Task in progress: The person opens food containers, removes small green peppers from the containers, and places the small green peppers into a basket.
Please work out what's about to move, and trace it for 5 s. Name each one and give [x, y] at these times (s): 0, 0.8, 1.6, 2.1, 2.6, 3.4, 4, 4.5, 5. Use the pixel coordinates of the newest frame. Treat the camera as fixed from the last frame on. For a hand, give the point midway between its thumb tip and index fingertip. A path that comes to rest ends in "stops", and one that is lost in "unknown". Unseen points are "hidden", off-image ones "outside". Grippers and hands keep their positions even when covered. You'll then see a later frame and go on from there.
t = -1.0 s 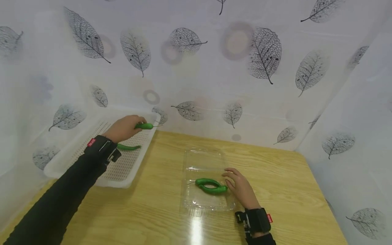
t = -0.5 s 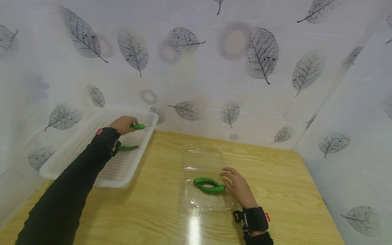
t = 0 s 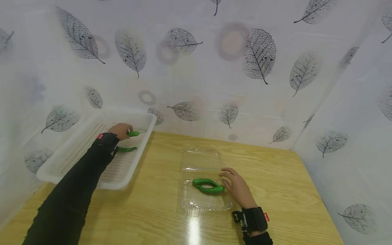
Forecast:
small green pepper: [132, 133] [130, 141] [133, 140] [131, 141] stops
left hand: [130, 136] [126, 143] [128, 143] unknown

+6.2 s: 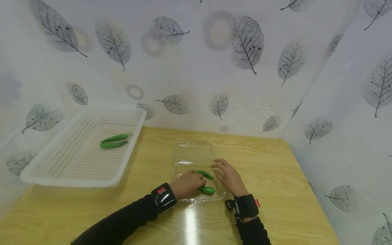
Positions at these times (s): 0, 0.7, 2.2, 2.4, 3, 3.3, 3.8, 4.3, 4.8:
small green pepper: [206, 191] [208, 186] [209, 192] [209, 193] [210, 192] [209, 189] [202, 184] [181, 173] [160, 163]
left hand: [201, 191] [203, 187] [207, 194] [207, 193] [207, 193] [208, 189] [199, 186] [179, 176] [159, 165]

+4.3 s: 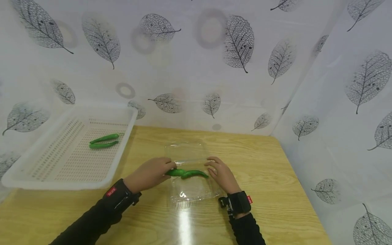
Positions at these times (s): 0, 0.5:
small green pepper: [174, 173] [152, 163]
left hand: [172, 175] [151, 165]

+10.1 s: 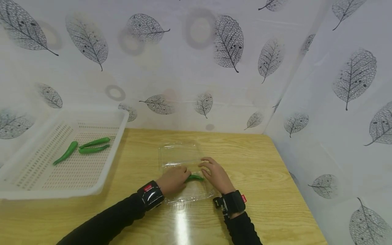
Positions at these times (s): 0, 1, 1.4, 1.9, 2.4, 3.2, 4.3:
small green pepper: [192, 178] [192, 185] [194, 184] [192, 180] [168, 169] [114, 149] [86, 151]
left hand: [187, 180] [188, 186] [190, 186] [186, 182] [162, 172] [110, 154] [80, 157]

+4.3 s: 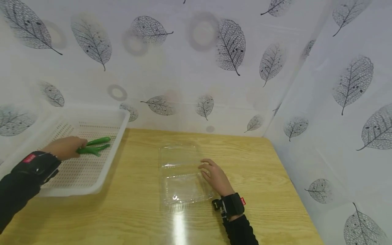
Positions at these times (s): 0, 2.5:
small green pepper: [88, 150] [85, 164]

